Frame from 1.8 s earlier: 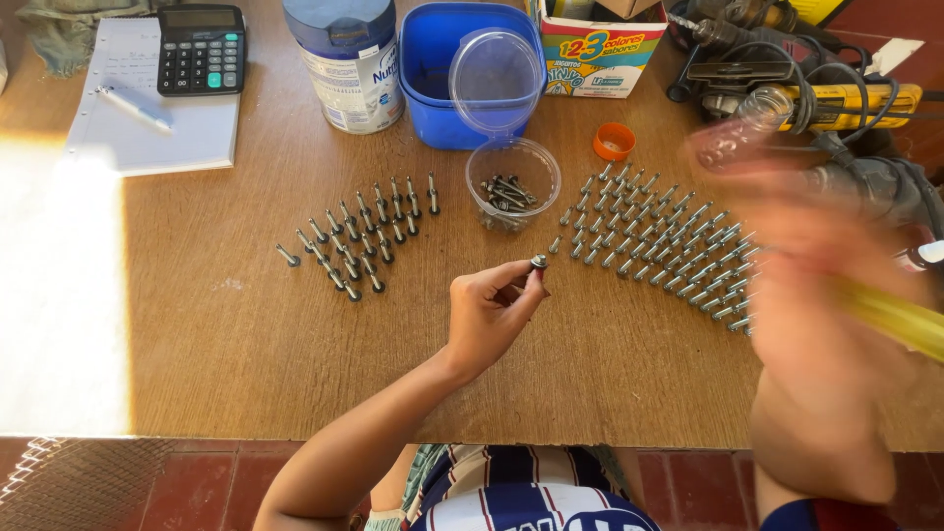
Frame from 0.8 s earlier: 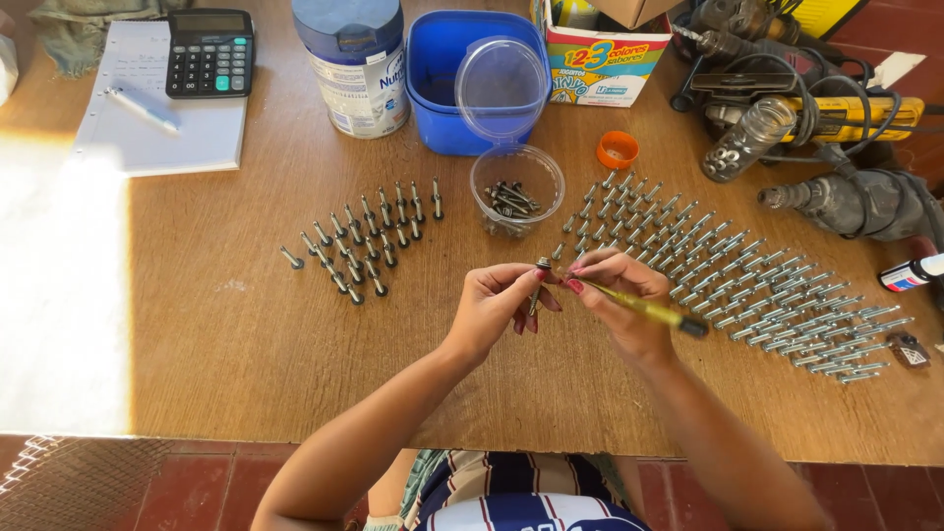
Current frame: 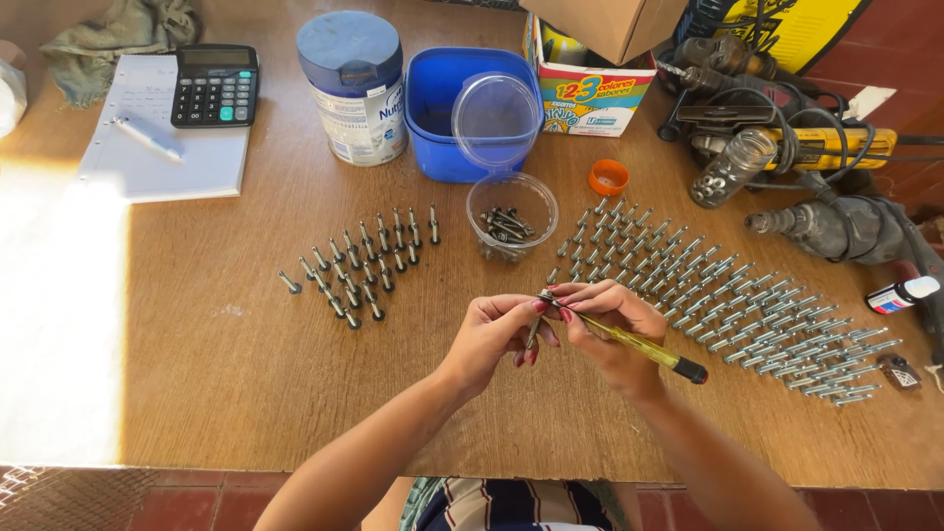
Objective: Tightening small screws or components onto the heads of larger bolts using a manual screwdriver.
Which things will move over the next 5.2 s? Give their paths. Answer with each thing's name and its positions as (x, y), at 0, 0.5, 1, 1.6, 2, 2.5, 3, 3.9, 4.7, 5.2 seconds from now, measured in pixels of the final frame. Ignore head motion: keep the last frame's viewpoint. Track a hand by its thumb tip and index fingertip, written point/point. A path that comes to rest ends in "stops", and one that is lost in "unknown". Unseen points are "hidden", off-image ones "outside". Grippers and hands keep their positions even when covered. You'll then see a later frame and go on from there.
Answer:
yellow screwdriver with black cap: (640, 345) (638, 351) (636, 356) (630, 358) (630, 355) (641, 326) (646, 328) (637, 335) (641, 343) (643, 347)
right hand: (557, 316)/(572, 314) (556, 315)/(572, 316) (552, 315)/(568, 317) (548, 315)/(564, 321) (549, 313)/(564, 317) (569, 303)/(578, 293) (560, 315)/(570, 309) stops

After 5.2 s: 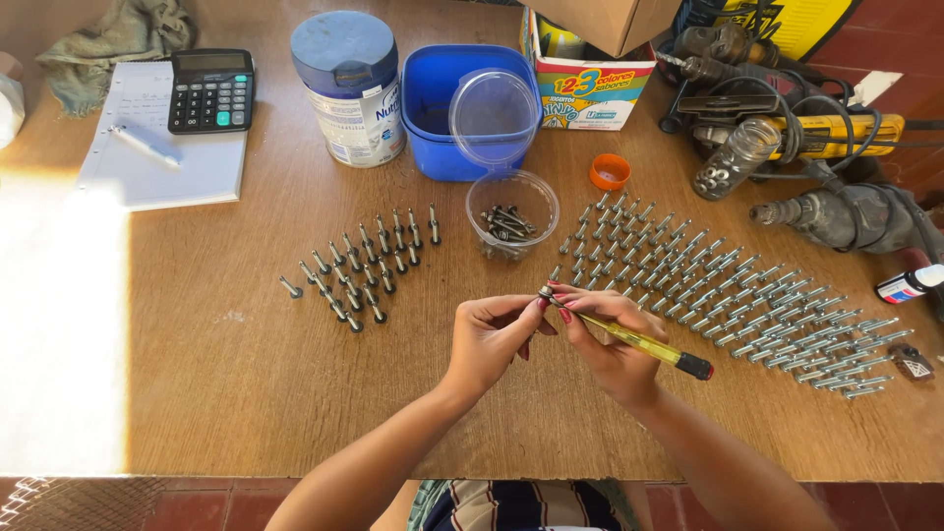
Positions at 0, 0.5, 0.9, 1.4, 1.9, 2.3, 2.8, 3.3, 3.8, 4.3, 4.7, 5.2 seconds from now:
yellow screwdriver with black cap: (643, 344) (637, 345) (635, 353) (638, 351) (652, 329) (653, 330) (656, 325) (653, 333) (651, 335) (651, 339) (651, 339) (644, 343)

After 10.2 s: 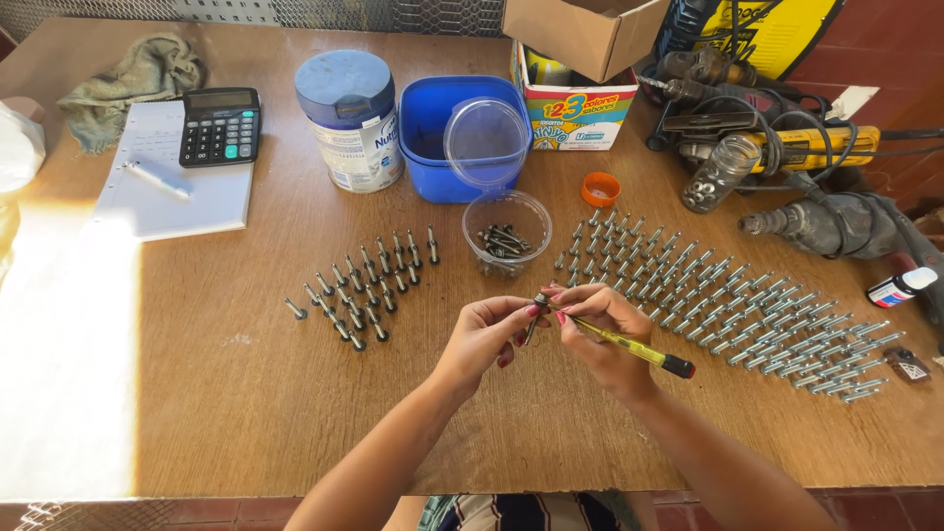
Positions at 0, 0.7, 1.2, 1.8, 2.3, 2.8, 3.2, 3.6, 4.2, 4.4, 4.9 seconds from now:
yellow screwdriver with black cap: (630, 345) (629, 343) (626, 344) (620, 348) (614, 354) (626, 330) (615, 348) (615, 348) (622, 324) (587, 332) (570, 354)
left hand: (536, 309)/(541, 305) (539, 312)/(541, 309) (539, 313)/(538, 309) (537, 317)/(540, 308) (543, 322)/(538, 311) (535, 316)/(529, 299) (539, 317)/(535, 305) (541, 320)/(535, 306) (535, 317)/(533, 300) (537, 314)/(532, 297) (537, 311)/(531, 287)
right hand: (555, 316)/(565, 318) (553, 317)/(564, 320) (549, 318)/(561, 320) (542, 321)/(553, 323) (543, 319)/(555, 319) (551, 310)/(560, 309) (540, 323)/(552, 320) (538, 321)/(550, 320) (559, 299)/(554, 297) (554, 297)/(533, 295) (521, 325)/(516, 322)

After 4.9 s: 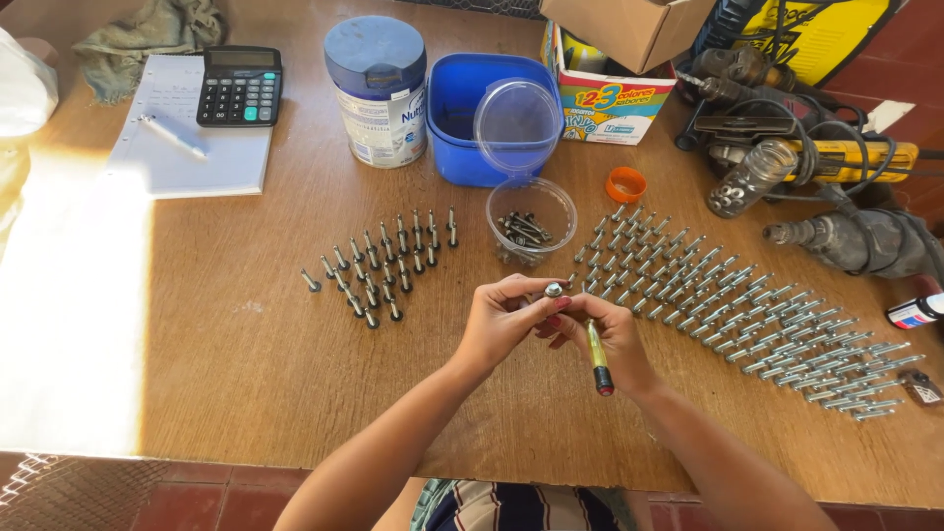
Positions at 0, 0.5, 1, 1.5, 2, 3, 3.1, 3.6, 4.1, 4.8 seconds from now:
yellow screwdriver with black cap: (596, 348) (607, 265) (502, 254) (431, 321) (609, 329) (670, 324) (670, 317) (681, 301) (682, 312) (675, 310)
steel bolt with black washer: (553, 296) (559, 229) hidden hidden hidden hidden hidden hidden hidden hidden
steel bolt with black washer: (392, 305) (392, 305) (392, 305) (399, 309) (570, 262) (570, 302) (566, 297) (572, 302) stops
left hand: (566, 302)/(561, 278) (568, 339)/(564, 326) (580, 362)/(571, 363) (579, 361)/(571, 357) (567, 294)/(572, 273) (570, 291)/(578, 287) (567, 290)/(574, 287) (576, 294)/(581, 289) (576, 296)/(584, 297) (574, 296)/(582, 297)
right hand: (547, 315)/(542, 311) (562, 249)/(567, 255) (467, 250)/(474, 236) (403, 316)/(397, 303) (580, 280)/(586, 277) (611, 297)/(606, 290) (605, 298)/(602, 290) (609, 290)/(610, 289) (602, 300)/(611, 301) (601, 297)/(609, 297)

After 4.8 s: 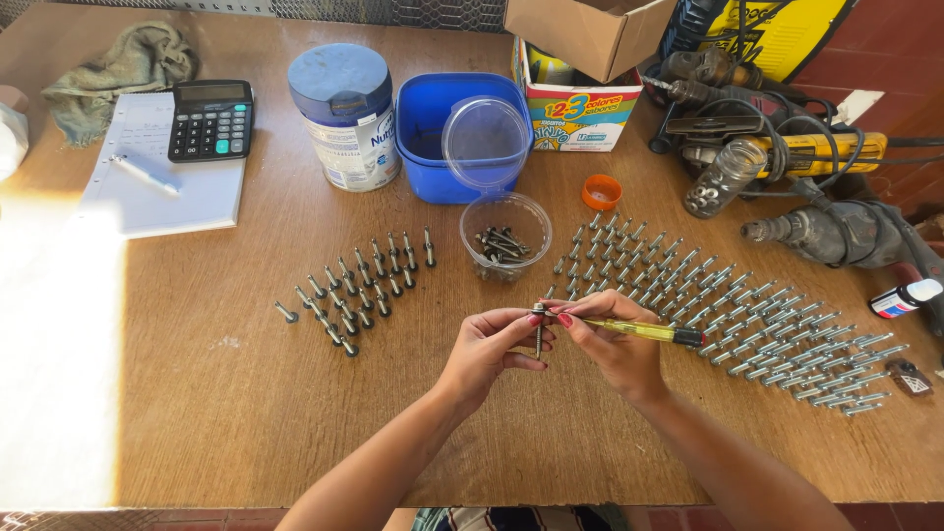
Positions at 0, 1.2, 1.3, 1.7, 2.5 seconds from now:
yellow screwdriver with black cap: (636, 329) (634, 337) (633, 338) (634, 338) (614, 345)
right hand: (562, 319)/(570, 318) (555, 324)/(565, 322) (556, 323)/(565, 323) (556, 322)/(564, 322) (539, 327)/(550, 328)

